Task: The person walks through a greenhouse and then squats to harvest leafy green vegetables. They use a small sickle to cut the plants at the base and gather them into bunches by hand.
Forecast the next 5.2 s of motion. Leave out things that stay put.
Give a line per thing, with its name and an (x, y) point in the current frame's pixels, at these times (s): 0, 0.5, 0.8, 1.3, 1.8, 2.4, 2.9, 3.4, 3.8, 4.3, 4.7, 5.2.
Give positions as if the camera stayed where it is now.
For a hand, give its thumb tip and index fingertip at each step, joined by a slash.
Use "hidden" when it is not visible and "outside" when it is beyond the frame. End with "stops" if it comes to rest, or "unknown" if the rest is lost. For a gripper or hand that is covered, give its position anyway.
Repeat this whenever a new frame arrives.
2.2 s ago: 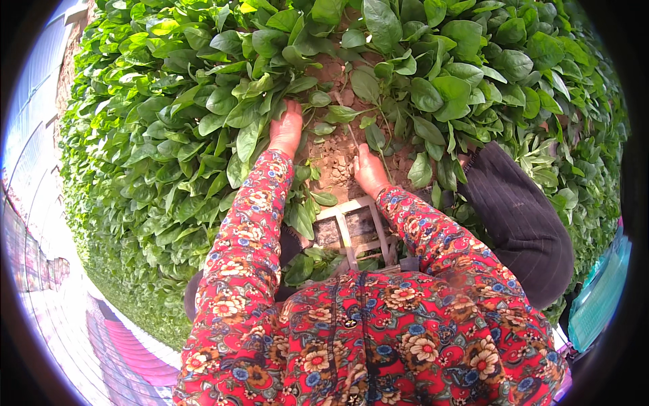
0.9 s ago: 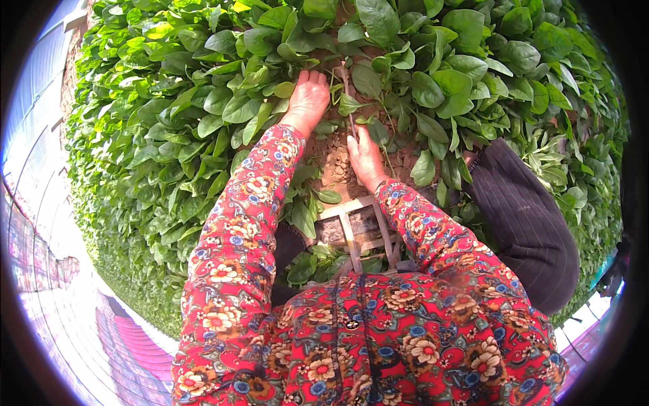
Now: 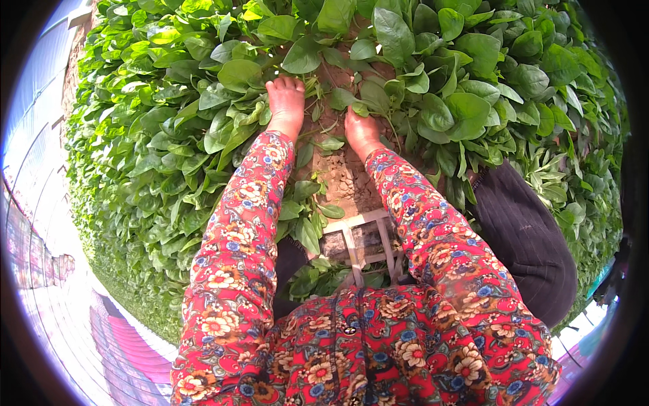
small sickle with wooden handle: (353, 89) (332, 94) (331, 102) (345, 104) (366, 119) (343, 233) stops
bunch of spinach: (256, 101) (256, 111) (253, 115) (253, 112) (261, 116) (220, 174) (251, 206) (249, 209) (247, 197) (242, 195) (249, 201) (241, 193)
left hand: (291, 91)/(291, 79) (294, 93)/(296, 82) (293, 94)/(295, 83) (281, 92)/(281, 88) (285, 124)/(283, 104) (229, 198)/(205, 159) (262, 201)/(254, 162) (264, 195)/(258, 163) (253, 197)/(244, 157) (251, 216)/(248, 166) (264, 222)/(257, 176) (241, 206)/(239, 163)
right hand: (345, 117)/(349, 110) (346, 129)/(350, 126) (344, 135)/(349, 130) (357, 141)/(364, 135) (363, 151)/(371, 147) (320, 101)/(322, 96) (277, 147)/(278, 135) (256, 171)/(237, 149) (311, 104)/(301, 53) (280, 124)/(272, 106) (264, 167)/(260, 171) (299, 129)/(303, 88)

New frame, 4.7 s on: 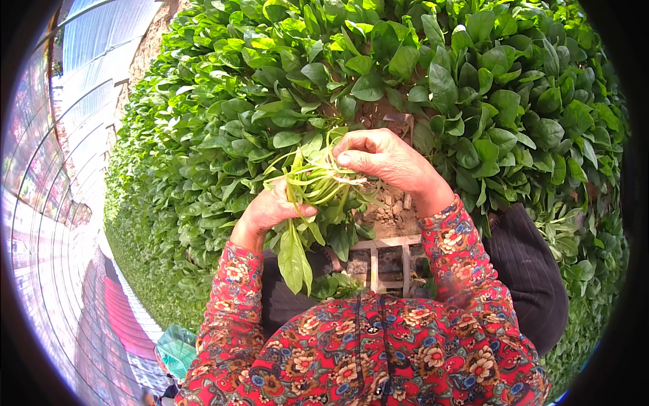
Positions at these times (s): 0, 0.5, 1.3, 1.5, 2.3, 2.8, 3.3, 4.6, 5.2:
small sickle with wooden handle: (409, 197) (409, 197) (409, 197) (409, 197) (409, 197) (409, 197) (409, 197) (409, 197) (405, 151)
bunch of spinach: (312, 188) (301, 185) (307, 192) (311, 190) (374, 190) (607, 190) (547, 219) (535, 207) (535, 207)
left hand: (316, 213)/(319, 175) (303, 191)/(306, 162) (316, 172)/(314, 148) (318, 173)/(313, 145) (289, 168)/(282, 146) (308, 162)/(320, 149) (313, 160)/(320, 155) (374, 185)/(373, 180) (348, 154)/(346, 141)
right hand: (339, 157)/(332, 163) (366, 141)/(374, 112) (326, 135)/(327, 140) (319, 141)/(321, 135) (287, 135)/(288, 114) unknown

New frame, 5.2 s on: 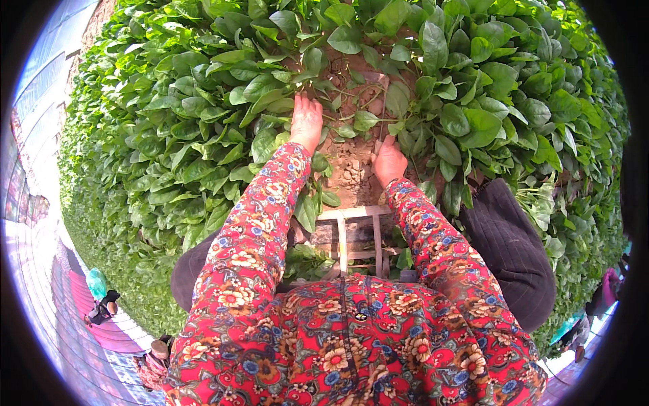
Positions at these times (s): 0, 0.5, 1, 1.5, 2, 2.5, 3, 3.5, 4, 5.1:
small sickle with wooden handle: (383, 117) (369, 119) (348, 126) (351, 136) (349, 99) (341, 109) (348, 112) (336, 99) (338, 96) (363, 108)
bunch of spinach: (279, 107) (272, 123) (273, 145) (266, 137) (260, 103) (262, 97) (255, 107) (256, 110) (259, 115) (265, 114)
left hand: (313, 115)/(312, 101) (302, 125)/(301, 118) (304, 131)/(303, 127) (303, 122)/(302, 121) (300, 86)/(298, 78) (300, 89)/(298, 84) (291, 102)/(294, 93) (288, 99)/(289, 91) (290, 95)/(286, 93) (274, 120)/(282, 102)
right hand: (371, 152)/(391, 135) (375, 159)/(381, 149) (357, 161)/(361, 149) (367, 177)/(369, 166) (351, 128)/(357, 116) (342, 137)/(347, 127) (349, 148)/(356, 132) (348, 132)/(349, 119) (361, 124)/(358, 113) (364, 144)/(376, 131)

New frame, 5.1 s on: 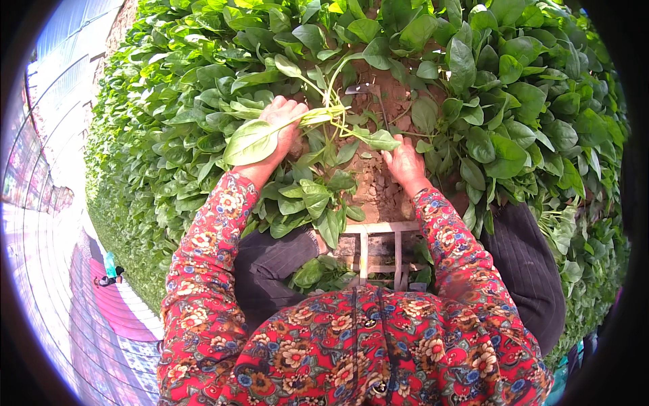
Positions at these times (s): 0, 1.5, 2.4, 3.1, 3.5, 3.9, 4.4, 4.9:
bunch of spinach: (289, 124) (271, 166) (296, 188) (574, 107) (600, 253) (568, 233) (567, 229) (544, 214)
left hand: (298, 129)/(305, 113) (286, 162)/(287, 144) (302, 173)/(308, 160) (288, 155)/(294, 128) (291, 149)/(295, 132) (294, 155)/(298, 139) (299, 160)/(302, 144) (295, 152)/(298, 141)
right hand: (385, 152)/(396, 139) (305, 142)/(310, 132) (269, 163)/(269, 141) unknown

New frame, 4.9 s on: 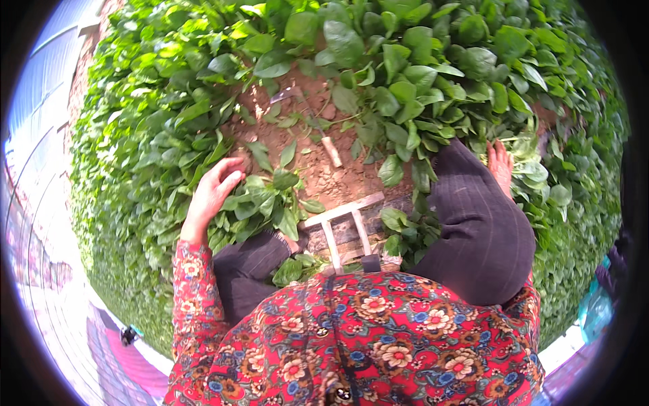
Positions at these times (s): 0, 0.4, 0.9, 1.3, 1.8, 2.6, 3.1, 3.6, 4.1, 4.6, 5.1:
small sickle with wooden handle: (316, 124) (316, 124) (316, 124) (323, 119) (311, 134) (298, 168) (304, 179) (308, 182) (317, 164) (332, 153) (332, 153)
small bunch of spinach: (269, 198) (269, 198) (269, 198) (269, 198) (267, 212) (269, 215) (271, 214) (272, 215) (270, 211) (274, 172) (253, 155)
left hand: (240, 173)/(242, 162) (237, 155)/(242, 148) (332, 170)/(321, 158) (306, 188)/(289, 169) (301, 205)/(275, 190) (299, 207)/(281, 198) (289, 203)/(284, 199) (288, 203)/(285, 200) (293, 202)/(282, 196) (283, 168)/(277, 151) (269, 152)/(269, 129)
right hand: (480, 166)/(491, 142) (523, 153)/(526, 132) (364, 162)/(357, 153) (333, 149)/(342, 136) (342, 156)/(343, 147) (338, 175)/(328, 172) (341, 192)/(332, 185) (343, 192)/(337, 187) (353, 182)/(347, 173) (329, 131)/(327, 113) (268, 128)/(269, 107)

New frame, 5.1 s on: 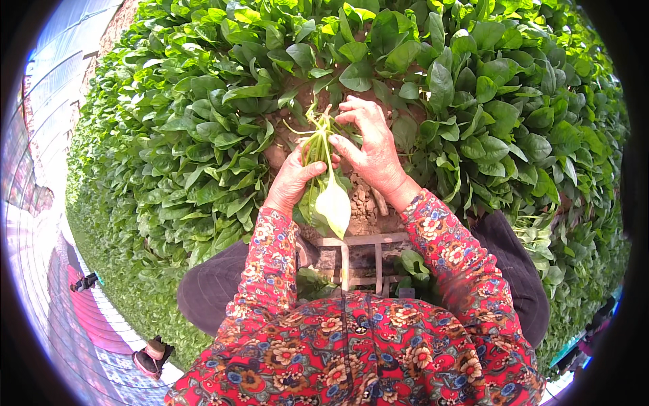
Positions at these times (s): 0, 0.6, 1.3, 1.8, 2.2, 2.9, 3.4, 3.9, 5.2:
small sickle with wooden handle: (377, 193) (377, 193) (377, 193) (377, 193) (377, 193) (377, 193) (377, 193) (377, 193) (290, 136)
small bunch of spinach: (324, 167) (336, 167) (539, 167) (577, 254) (532, 239) (535, 237) (539, 231) stops
left hand: (325, 163)/(326, 138) (334, 161)/(330, 131) (347, 146)/(350, 113) (350, 147)/(353, 129) (342, 181)/(345, 167) (352, 193)/(353, 183) (355, 215)/(353, 201) (317, 151)/(312, 142) (261, 138)/(261, 132)
right hand: (335, 140)/(345, 120) (315, 149)/(335, 78) (532, 87)/(523, 32) (545, 227)/(547, 220) (495, 230)/(499, 220) (505, 240)/(509, 224) (508, 238)/(517, 218) (397, 217)/(387, 200) (318, 159)/(315, 150)

